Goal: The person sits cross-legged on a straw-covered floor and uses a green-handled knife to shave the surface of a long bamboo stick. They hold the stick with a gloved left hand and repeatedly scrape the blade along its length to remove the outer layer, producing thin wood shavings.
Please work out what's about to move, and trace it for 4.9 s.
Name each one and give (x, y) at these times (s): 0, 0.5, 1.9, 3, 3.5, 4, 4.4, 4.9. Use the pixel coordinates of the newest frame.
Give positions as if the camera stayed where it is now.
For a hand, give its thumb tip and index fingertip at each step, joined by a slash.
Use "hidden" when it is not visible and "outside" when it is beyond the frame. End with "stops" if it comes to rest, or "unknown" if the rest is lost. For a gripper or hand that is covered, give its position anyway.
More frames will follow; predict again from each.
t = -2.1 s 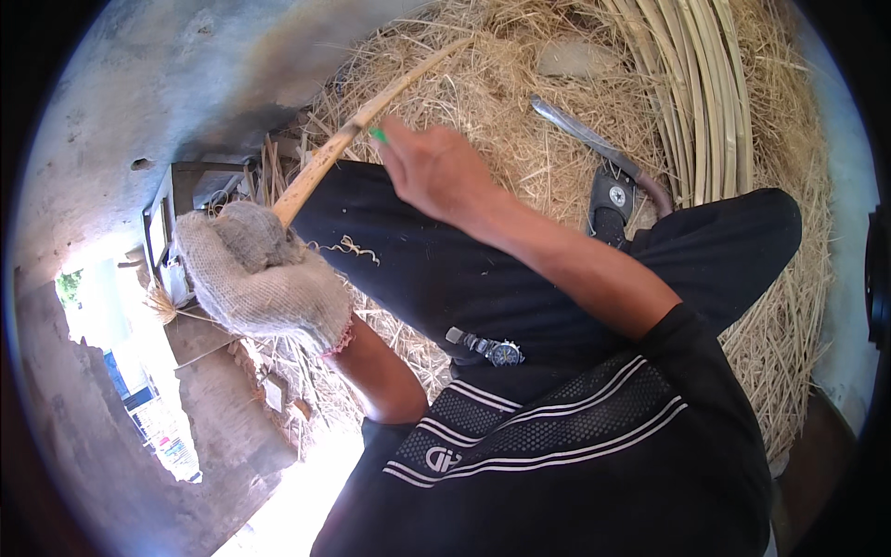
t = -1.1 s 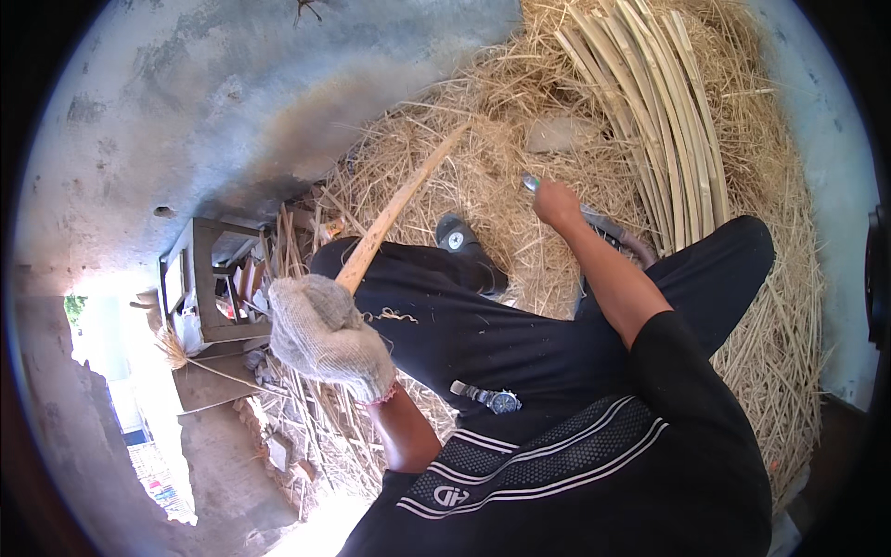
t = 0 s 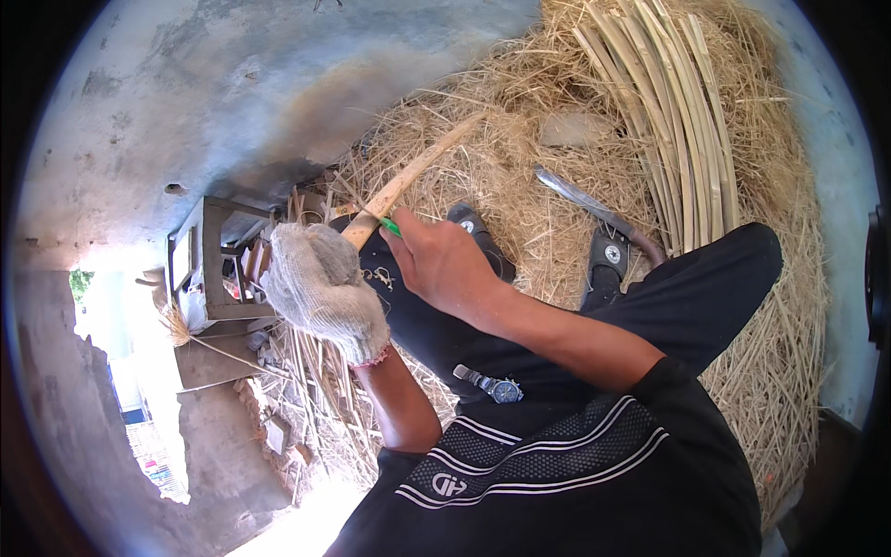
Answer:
long bamboo stick: (404, 180) (397, 183) (412, 160) (422, 137) (428, 139) (423, 170) (412, 175) (420, 185)
green-handled knife: (386, 223) (411, 196) (446, 150) (550, 152) (441, 188) (432, 207) (433, 193) (408, 204)
left hand: (273, 234)/(311, 264) (268, 233)/(307, 259) (268, 198)/(304, 222) (286, 170)/(337, 202) (400, 215)/(337, 172) (392, 228)/(343, 209) (353, 230)/(329, 213) (393, 239)/(344, 218)
right hand: (397, 228)/(413, 224) (406, 215)/(418, 210) (465, 167)/(468, 161) (547, 167)/(551, 164) (441, 209)/(447, 206) (430, 231)/(444, 222) (432, 213)/(444, 209) (410, 221)/(414, 207)

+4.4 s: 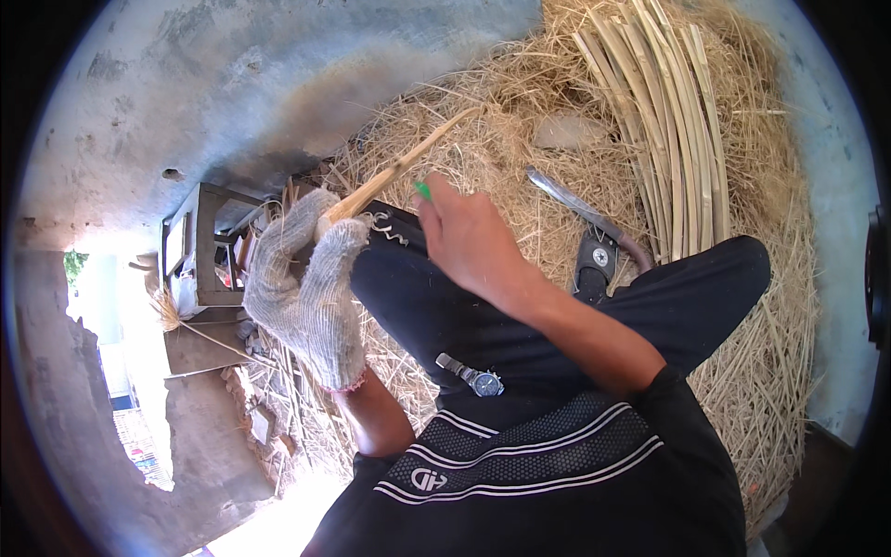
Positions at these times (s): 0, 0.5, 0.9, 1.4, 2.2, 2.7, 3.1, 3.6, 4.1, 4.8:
long bamboo stick: (397, 167) (404, 176) (386, 190) (408, 204) (382, 215) (389, 213) (383, 209) (395, 212) (398, 206) (367, 188)
green-handled knife: (419, 187) (394, 195) (428, 174) (417, 194) (378, 220) (409, 220) (386, 211) (386, 237) (392, 243) (393, 191)
left hand: (338, 217)/(316, 200) (375, 227)/(330, 206) (323, 234)/(307, 219) (371, 243)/(345, 224) (322, 259)/(312, 243) (329, 267)/(310, 249) (326, 266)/(314, 249) (349, 270)/(331, 248) (349, 262)/(332, 240) (308, 257)/(295, 242)
right hand: (417, 205)/(430, 202) (394, 212)/(399, 198) (426, 197)/(437, 191) (432, 216)/(441, 209) (381, 239)/(391, 229) (410, 234)/(425, 228) (397, 227)/(408, 221) (404, 249)/(418, 244) (397, 264)/(412, 259) (401, 218)/(417, 217)

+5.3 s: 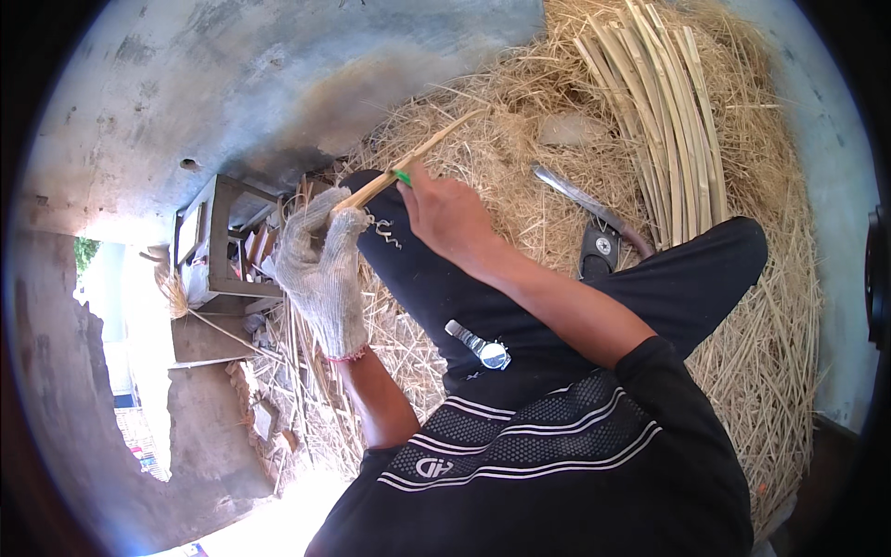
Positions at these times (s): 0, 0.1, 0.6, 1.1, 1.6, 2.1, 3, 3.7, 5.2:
long bamboo stick: (400, 166) (412, 161) (400, 167) (415, 151) (409, 137) (397, 132) (362, 192) (403, 161) (394, 196)
green-handled knife: (400, 174) (442, 159) (414, 169) (442, 156) (465, 139) (460, 161) (390, 238) (450, 201) (445, 211)
left hand: (351, 211)/(333, 193) (353, 210)/(335, 193) (345, 210)/(332, 194) (375, 204)/(361, 183) (356, 191)/(354, 171) (262, 190)/(302, 173) (80, 374)/(116, 352) (252, 250)/(277, 265) (255, 297)/(298, 310)
right hand: (425, 190)/(429, 186) (432, 181)/(437, 177) (421, 180)/(428, 173) (446, 169)/(454, 164) (460, 147)/(467, 153) (459, 169)/(470, 171) (404, 250)/(410, 236) (457, 216)/(470, 214) (442, 231)/(460, 230)

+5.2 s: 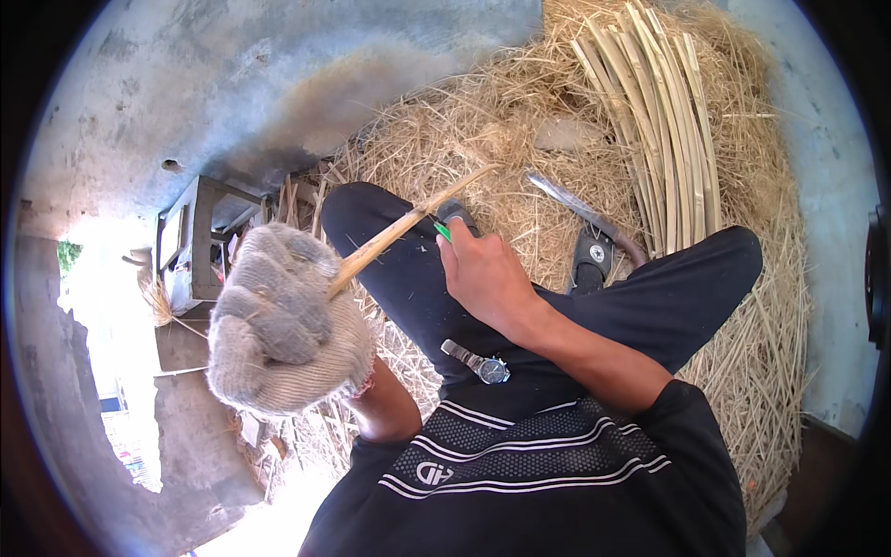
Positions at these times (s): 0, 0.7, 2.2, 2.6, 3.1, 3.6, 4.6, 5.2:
long bamboo stick: (397, 230) (400, 212) (433, 226) (436, 204) (468, 198) (461, 192) (432, 235) (415, 227)
green-handled knife: (439, 227) (441, 191) (460, 184) (509, 182) (468, 175) (474, 166) (406, 252) (424, 239)
left hand: (251, 357)/(296, 356) (205, 275)/(259, 310) (316, 258)/(320, 281) (237, 124)/(267, 208) (282, 152)/(329, 242) (293, 185)/(342, 228) (263, 274)/(307, 268) (243, 282)/(295, 284)
right hand: (435, 249)/(454, 247) (446, 195)/(459, 195) (466, 199)/(476, 192) (513, 186)/(520, 200) (475, 193)/(484, 186) (472, 182)/(480, 192) (429, 263)/(445, 261) (437, 259)/(452, 258)

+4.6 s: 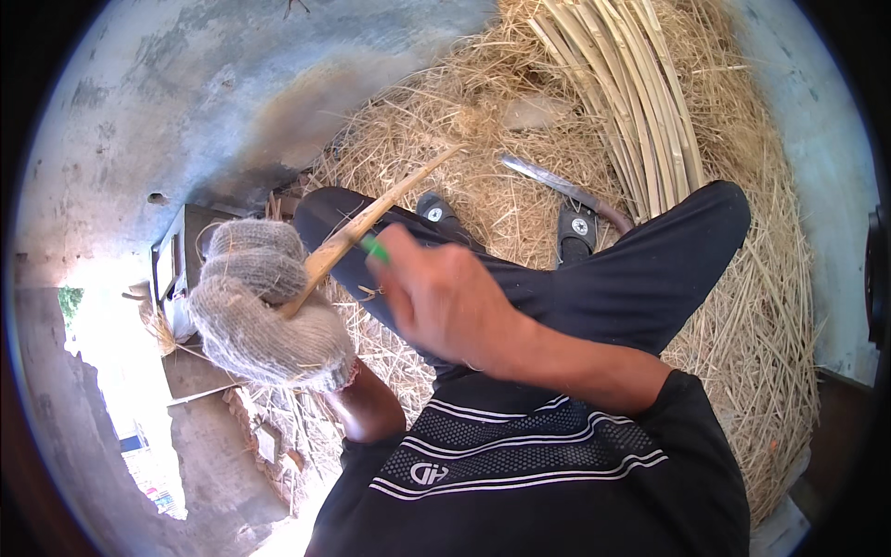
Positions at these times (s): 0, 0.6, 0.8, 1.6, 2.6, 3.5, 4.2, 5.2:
long bamboo stick: (368, 219) (354, 214) (348, 216) (360, 217) (288, 236) (369, 171) (325, 171) (321, 183)
green-handled knife: (369, 244) (383, 229) (392, 229) (384, 240) (414, 225) (419, 195) (370, 190) (325, 215)
left hand: (215, 271)/(260, 265) (203, 283)/(251, 281) (196, 271)/(242, 260) (191, 302)/(207, 268) (94, 415)/(122, 364) (310, 255)/(299, 230) (257, 232)/(261, 222) (242, 232)/(256, 248)
right hand: (392, 252)/(409, 248) (398, 246)/(414, 244) (407, 246)/(420, 239) (382, 266)/(398, 252) (410, 250)/(423, 241) (410, 223)/(424, 221) (365, 207)/(383, 208) (338, 229)/(350, 218)

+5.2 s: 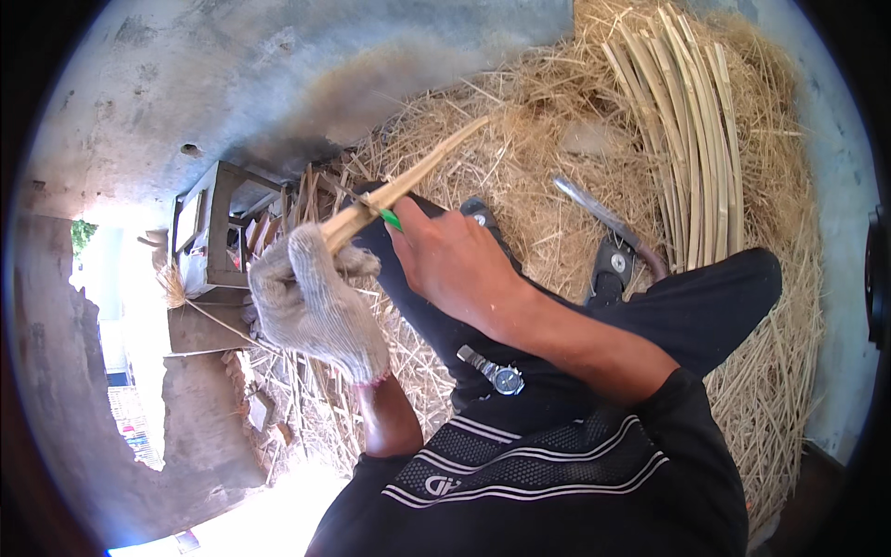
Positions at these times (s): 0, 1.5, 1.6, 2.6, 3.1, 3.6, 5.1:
long bamboo stick: (398, 187) (411, 190) (407, 191) (414, 174) (428, 163) (413, 167) (398, 179)
green-handled knife: (387, 216) (454, 187) (447, 193) (465, 154) (459, 173) (413, 169) (374, 218)
left hand: (301, 224)/(311, 242) (367, 247)/(345, 222) (364, 247)/(343, 223) (343, 227)/(330, 199) (350, 241)/(343, 214) (335, 242)/(323, 215) (324, 228)/(308, 204)
right hand: (398, 233)/(413, 224) (447, 207)/(465, 206) (450, 204)/(467, 203) (476, 164)/(484, 161) (452, 185)/(463, 179) (425, 186)/(436, 180) (406, 220)/(423, 216)

